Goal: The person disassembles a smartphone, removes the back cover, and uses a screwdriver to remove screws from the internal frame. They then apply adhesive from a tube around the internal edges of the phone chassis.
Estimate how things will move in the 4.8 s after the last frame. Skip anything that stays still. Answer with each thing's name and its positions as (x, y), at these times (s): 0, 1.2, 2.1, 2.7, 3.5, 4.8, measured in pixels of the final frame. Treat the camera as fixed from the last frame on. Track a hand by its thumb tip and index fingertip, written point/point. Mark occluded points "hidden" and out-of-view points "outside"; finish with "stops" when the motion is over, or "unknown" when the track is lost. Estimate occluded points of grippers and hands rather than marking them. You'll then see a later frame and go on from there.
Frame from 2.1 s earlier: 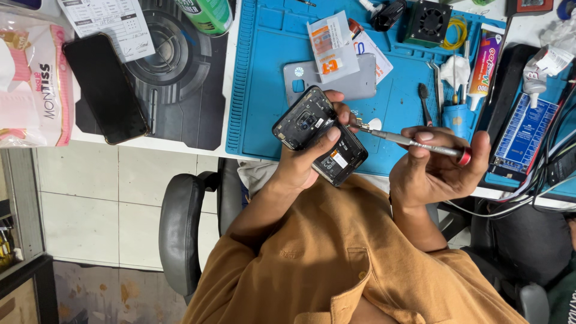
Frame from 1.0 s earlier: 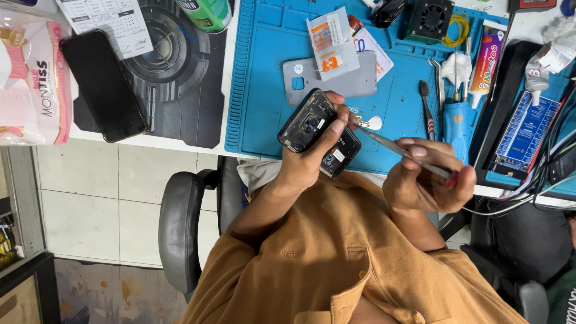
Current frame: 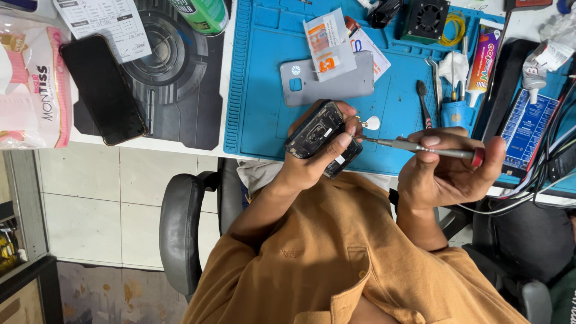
opened black smartphone chassis: (324, 138) (324, 139) (333, 132) (338, 130) (350, 133) (358, 140)
silver screwdriver with red cap: (419, 148) (427, 129) (370, 144) (371, 141) (394, 134) (447, 150)
left hand: (350, 138)/(353, 115) (350, 137)/(356, 117) (361, 125)/(362, 100) (365, 121)/(365, 97) (376, 132)/(378, 103) (375, 130)/(382, 99)
right hand: (431, 152)/(508, 143) (440, 130)/(511, 100) (383, 145)/(462, 142) (380, 162)/(425, 147) (404, 149)/(433, 127) (460, 163)/(534, 153)

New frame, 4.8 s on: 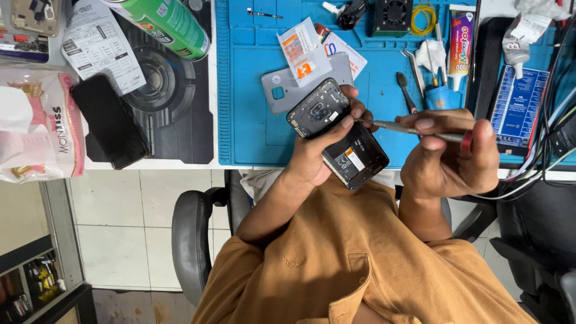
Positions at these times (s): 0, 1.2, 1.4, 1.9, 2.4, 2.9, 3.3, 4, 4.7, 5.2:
opened black smartphone chassis: (337, 133) (329, 123) (326, 123) (325, 126) (317, 128) (314, 139) (295, 126) (264, 127) (308, 127) (310, 126)
silver screwdriver with red cap: (415, 131) (366, 136) (362, 138) (344, 144) (334, 134) (330, 143) (370, 75) (344, 69) (382, 92) (386, 94)
white and orange plastic packet: (304, 52) (304, 52) (304, 52) (304, 52) (304, 52) (304, 52) (294, 50) (266, 63) stops
left hand: (351, 122)/(355, 91) (282, 91)/(354, 85) (278, 91)/(350, 84) (276, 95)/(346, 87) (273, 97)/(333, 89) (271, 110)/(322, 98) (243, 103)/(292, 73) (210, 118)/(246, 78) (322, 116)/(323, 87) (325, 117)/(327, 91)
right hand: (431, 142)/(494, 120) (385, 149)/(431, 126) (381, 151)/(424, 130) (355, 154)/(385, 144) (343, 150)/(362, 123) (332, 145)/(344, 125) (384, 69)/(410, 42) (353, 67)/(365, 44) (411, 81)/(427, 55) (415, 84)/(433, 58)

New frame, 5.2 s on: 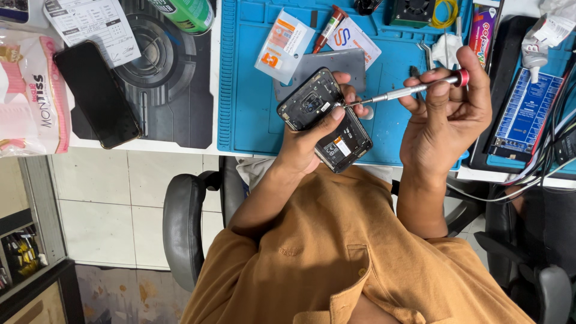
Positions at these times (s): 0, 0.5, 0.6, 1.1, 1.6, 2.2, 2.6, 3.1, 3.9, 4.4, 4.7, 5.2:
opened black smartphone chassis: (325, 120) (325, 120) (325, 121) (327, 121) (327, 122) (329, 124) (327, 121) (331, 123) (333, 122) (338, 126) (342, 128) (352, 132)
silver screwdriver with red cap: (406, 92) (407, 95) (409, 97) (408, 132) (405, 134) (406, 133) (410, 135) (387, 139) (355, 149) (358, 144) (365, 147) (401, 136)
left hand: (342, 111)/(346, 83) (342, 112)/(344, 84) (341, 112)/(345, 82) (345, 117)/(345, 91) (344, 112)/(343, 86) (347, 114)/(347, 88) (346, 111)/(347, 85) (355, 113)/(357, 87) (361, 109)/(356, 87) (366, 114)/(363, 91) (368, 115)/(367, 93) (379, 122)/(383, 101)
right hand: (440, 83)/(462, 57) (441, 87)/(466, 61) (441, 92)/(469, 65) (438, 144)/(485, 126) (427, 144)/(470, 136) (427, 141)/(470, 129) (439, 147)/(486, 129) (419, 154)/(464, 130) (361, 171)/(384, 152) (360, 167)/(381, 144) (361, 170)/(378, 149) (421, 126)/(480, 113)

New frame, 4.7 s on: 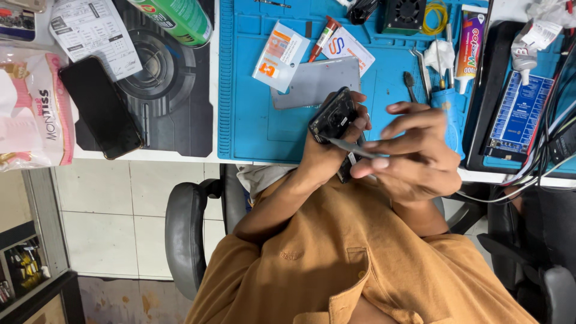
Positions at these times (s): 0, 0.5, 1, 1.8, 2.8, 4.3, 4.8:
opened black smartphone chassis: (339, 133) (349, 137) (347, 140) (349, 141) (345, 136) stops
silver screwdriver with red cap: (360, 151) (394, 140) (445, 127) (428, 134) (452, 117) (404, 116) (406, 117)
left hand: (364, 120)/(362, 99) (375, 127)/(378, 106) (367, 130)/(378, 112) (377, 138)/(384, 117) (290, 91)/(369, 98) (292, 87)/(365, 96) (295, 89)/(367, 97)
right hand: (357, 174)/(372, 154) (414, 130)/(468, 118) (453, 132)/(525, 99) (428, 122)/(472, 103) (448, 117)/(537, 92) (398, 120)/(461, 80) (400, 120)/(464, 86)

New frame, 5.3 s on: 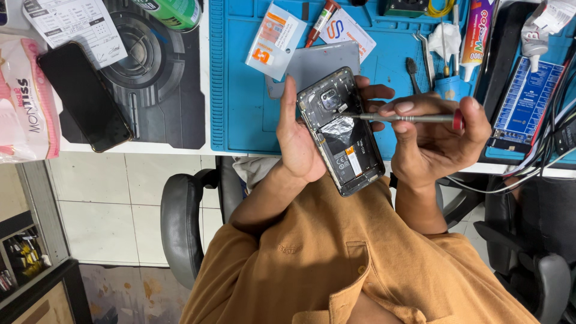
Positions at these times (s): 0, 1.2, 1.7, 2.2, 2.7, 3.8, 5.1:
silver screwdriver with red cap: (402, 118) (392, 121) (395, 122) (389, 129) (390, 131) (383, 142) (421, 98)
left hand: (282, 78)/(362, 86) (276, 76)/(355, 84) (278, 76)/(356, 85) (281, 79)/(356, 86) (283, 81)/(356, 85) (294, 91)/(359, 91) (275, 118)/(323, 83)
right hand: (400, 122)/(471, 97) (391, 118)/(439, 111) (395, 124)/(440, 118) (389, 129)/(433, 127) (388, 128)/(436, 127) (377, 156)/(426, 149) (436, 80)/(471, 55)

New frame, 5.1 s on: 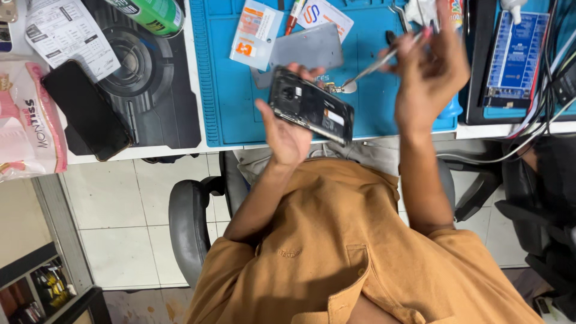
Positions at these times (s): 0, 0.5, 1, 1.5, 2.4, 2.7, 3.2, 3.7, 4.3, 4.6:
opened black smartphone chassis: (311, 105) (296, 126) (286, 123) (293, 122) (293, 122) (293, 122) (295, 121) (304, 118) stops
silver screwdriver with red cap: (385, 60) (373, 61) (363, 62) stops
grey phone back cover: (298, 55) (298, 55) (298, 55) (288, 59) (299, 61) (285, 70) stops
white and orange plastic packet: (256, 34) (256, 34) (256, 34) (256, 34) (209, 21) (203, 16) stops
small circuit board part: (331, 87) (331, 87) (325, 90) (330, 70) (340, 35) stops
colourful adhesive tube: (446, 2) (446, 2) (446, 2) (446, 2) (446, 2) (446, 2) (446, 2) (422, 14) (348, 139) (342, 159)
left hand: (254, 103)/(296, 66) (280, 168)/(267, 104) (261, 157)/(251, 103) (271, 124)/(251, 84) (263, 91)/(255, 29) (261, 151)/(257, 85) (264, 149)/(264, 85) (279, 144)/(266, 75) (288, 132)/(286, 118) (288, 145)/(284, 131)
right hand: (398, 41)/(425, 12) (352, 53)/(357, 26) (335, 96)/(318, 85) (360, 21)/(362, 14) (356, 197)/(359, 180) (338, 254)/(347, 255) (325, 146)/(316, 92) (427, 21)/(432, 11) (307, 139)/(319, 121) (298, 163)/(311, 139)

